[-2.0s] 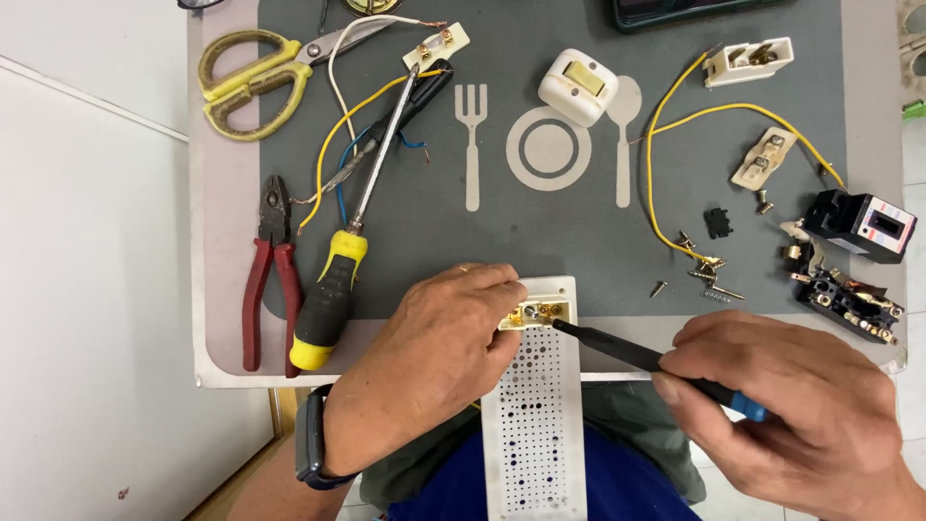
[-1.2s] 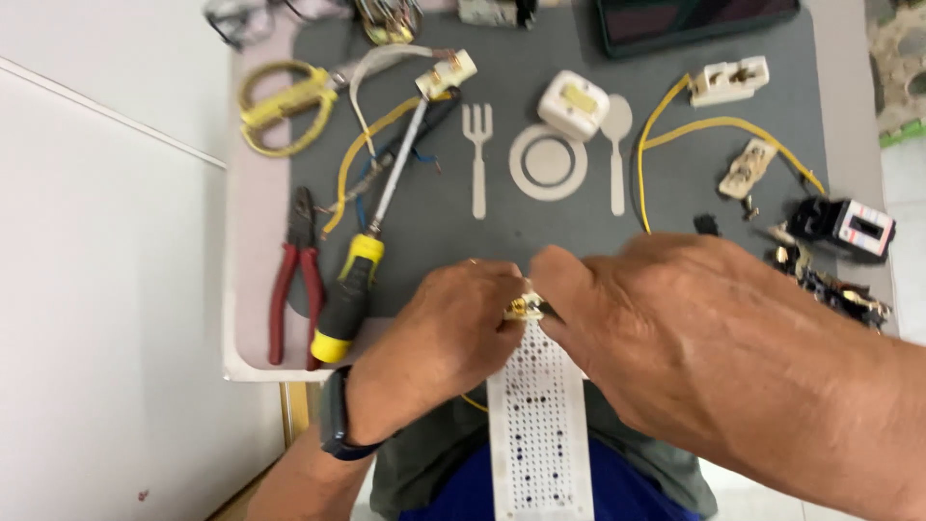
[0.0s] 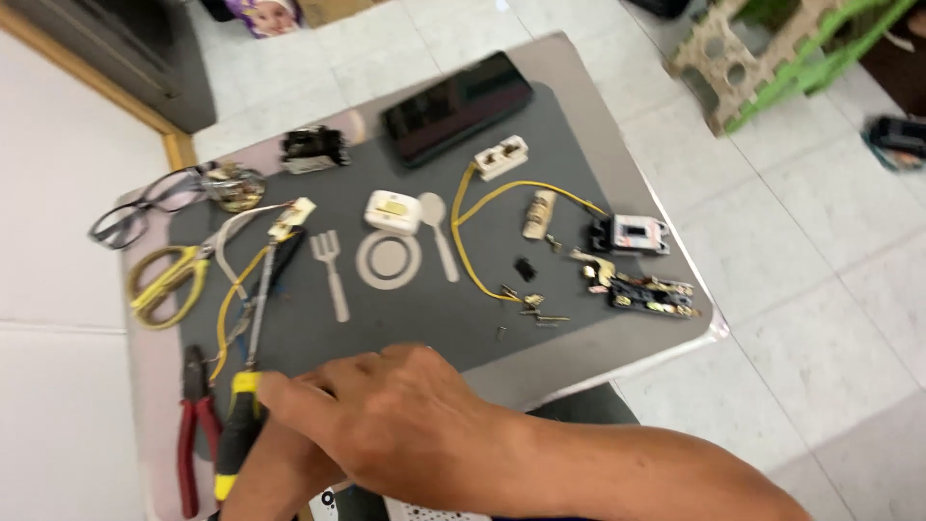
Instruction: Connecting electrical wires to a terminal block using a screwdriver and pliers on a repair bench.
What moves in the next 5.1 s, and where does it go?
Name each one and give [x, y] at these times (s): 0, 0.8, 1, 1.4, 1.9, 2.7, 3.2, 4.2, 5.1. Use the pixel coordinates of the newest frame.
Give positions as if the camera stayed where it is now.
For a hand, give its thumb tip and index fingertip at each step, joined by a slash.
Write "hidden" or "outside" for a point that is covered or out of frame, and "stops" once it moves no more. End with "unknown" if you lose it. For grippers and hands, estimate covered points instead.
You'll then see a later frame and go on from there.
small black screwdriver with blue cap: hidden hidden hidden [337, 417] [334, 411] [361, 418] [376, 401] hidden hidden
white perforated board with terminal block: [434, 512] [421, 497] [414, 495] [409, 513] [405, 515] [430, 489] [425, 496] [430, 503] [430, 409]
left hand: [402, 438]/[398, 445] [369, 394]/[362, 414] [362, 406]/[369, 407] [353, 412]/[350, 431] [348, 418]/[349, 433] [369, 404]/[346, 427] [353, 413]/[340, 434] [362, 414]/[352, 432] [392, 340]/[395, 316]
right hand: [349, 414]/[269, 383] [309, 439]/[274, 409] [286, 428]/[246, 405] [316, 429]/[350, 408] [327, 402]/[344, 374] [354, 382]/[348, 359] [346, 386]/[392, 342] [354, 398]/[359, 363] [348, 298]/[349, 264]

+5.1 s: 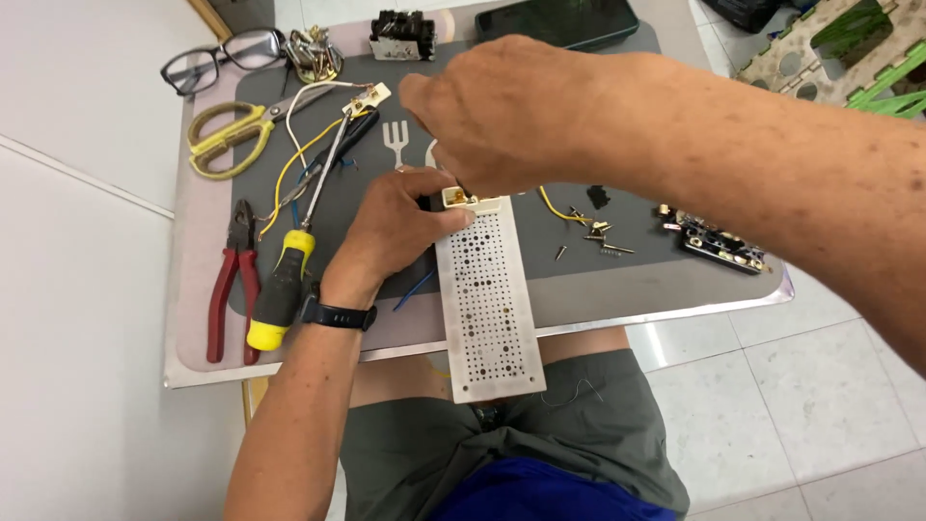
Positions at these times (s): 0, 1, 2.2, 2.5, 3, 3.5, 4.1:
small black screwdriver with blue cap: hidden [464, 182] [472, 179] [465, 166] [472, 164] [463, 168] [465, 171]
left hand: [467, 216]/[471, 196] [465, 216]/[461, 187] [465, 216]/[472, 201] [462, 213]/[457, 222] [464, 215]/[467, 187] stops
right hand: [445, 146]/[448, 118] [430, 143]/[484, 119] [462, 149]/[496, 113] [467, 146]/[479, 109] [448, 142]/[502, 98] [444, 149]/[486, 115] [457, 149]/[476, 126]

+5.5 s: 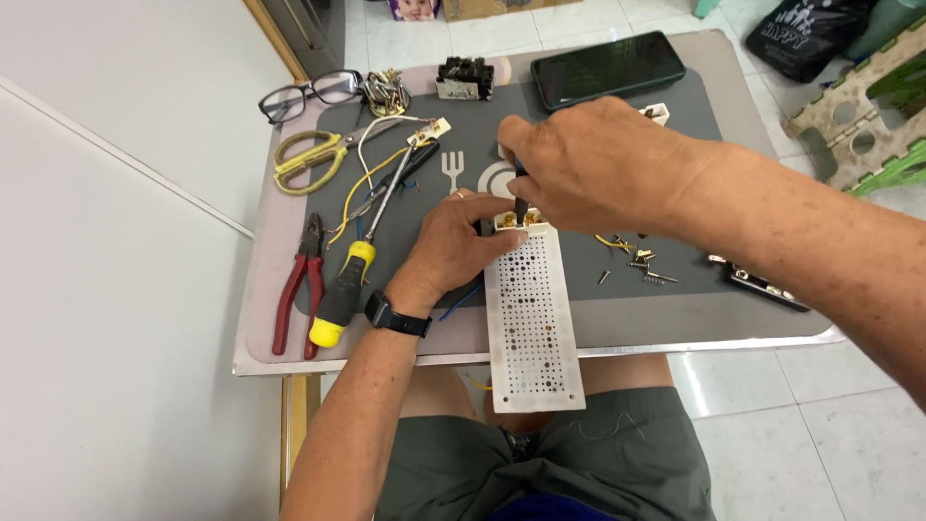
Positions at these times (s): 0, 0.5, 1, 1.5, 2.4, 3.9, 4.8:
small black screwdriver with blue cap: [521, 195] [525, 193] [522, 201] [523, 194] [522, 186] hidden [551, 252]
white perforated board with terminal block: [531, 314] [531, 313] [530, 313] [531, 312] [530, 315] hidden [363, 355]
right hand: [514, 176]/[534, 159] [522, 175]/[536, 163] [539, 175]/[544, 152] [507, 174]/[555, 150] [515, 161]/[557, 152] unknown

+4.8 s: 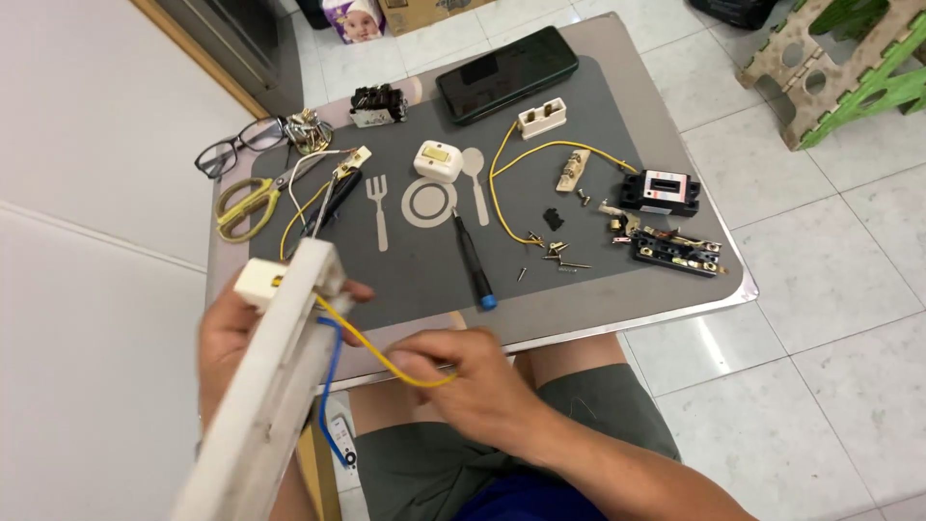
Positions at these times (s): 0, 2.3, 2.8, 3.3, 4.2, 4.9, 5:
white perforated board with terminal block: [260, 391] [401, 316] stops
white rocker switch: [437, 161] [437, 161] hidden hidden [433, 161] [338, 237] [334, 241]
white plastic bag with blue and red print: hidden [278, 443] [352, 368] [360, 459] [296, 477] stops
left hand: [285, 294]/[319, 268] outside [379, 372]/[368, 371] [389, 486]/[392, 485] [409, 174]/[435, 131] [284, 244]/[331, 234] [280, 247]/[329, 232]

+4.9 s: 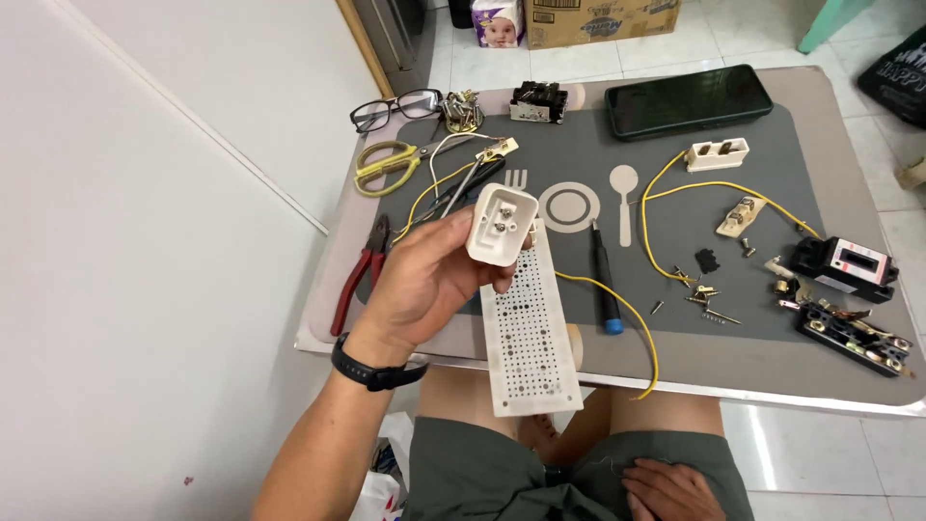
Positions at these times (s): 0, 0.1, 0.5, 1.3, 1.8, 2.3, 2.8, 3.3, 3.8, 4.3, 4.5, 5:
white rocker switch: [501, 224] [495, 228] [486, 254] [516, 318] [517, 298] stops
loose yellow wire: [644, 220] [644, 220] [644, 220] [644, 220] [644, 220] [643, 209] [693, 344] outside [772, 489] [805, 498] [770, 511] [787, 430]
left hand: [466, 216]/[510, 220] [460, 218]/[507, 217] [465, 253]/[489, 228] [540, 364]/[505, 277] [516, 323]/[514, 270] [477, 329]/[452, 277] [605, 452]/[602, 438] outside outside [532, 331]/[508, 273] [522, 325]/[512, 270] [495, 293]/[525, 294]
right hand: [630, 498]/[619, 480] [633, 492]/[618, 481] [627, 494]/[619, 481] [629, 488]/[620, 479] [729, 366]/[742, 355] [695, 273]/[698, 269] [870, 476]/[800, 454] [925, 496]/outside [921, 435]/[835, 382] [862, 432]/[760, 402] [802, 456]/[740, 444] [763, 450]/[735, 438]

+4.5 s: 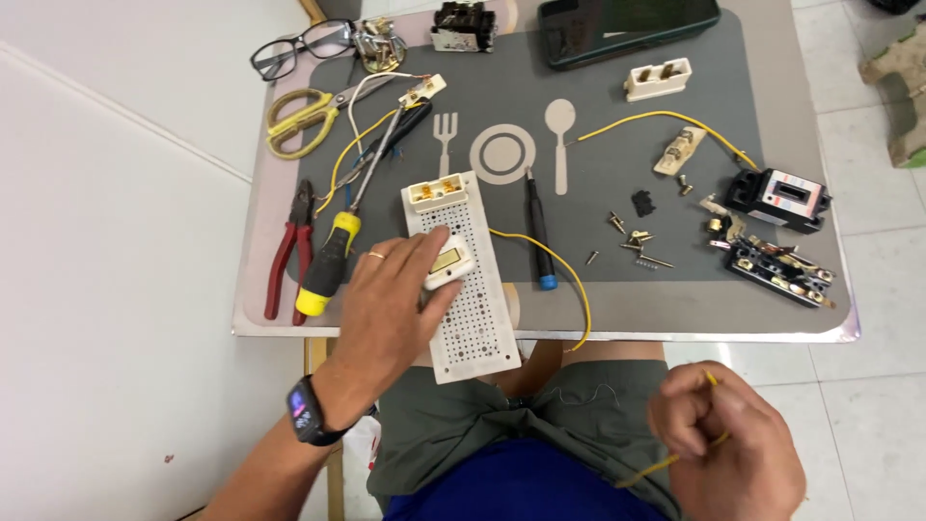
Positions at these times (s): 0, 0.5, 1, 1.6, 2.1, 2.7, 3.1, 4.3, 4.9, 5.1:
white rocker switch: [447, 262] [448, 267] [447, 279] [423, 290] [438, 293] [455, 300] [458, 300] [464, 263] stops
loose yellow wire: [687, 449] [712, 368] [696, 380] [638, 390] [590, 406] [552, 324] [498, 318] [673, 281] [732, 308] [787, 460]
left hand: [460, 287]/[443, 232] [421, 263]/[456, 257] [413, 265]/[462, 268] [390, 263]/[447, 272] [400, 259]/[457, 259] [418, 286]/[458, 273] [431, 302]/[463, 262] [564, 305]/[610, 364] [580, 382]/[584, 410] [603, 475]/[537, 488]
right hand: [720, 397]/[667, 388] [688, 389]/[666, 379] [696, 369]/[660, 316] [616, 383]/[596, 352] [612, 391]/[602, 413] [559, 332]/[563, 336] [507, 328]/[516, 345] [761, 122]/[733, 148] [909, 160]/[855, 203] outside

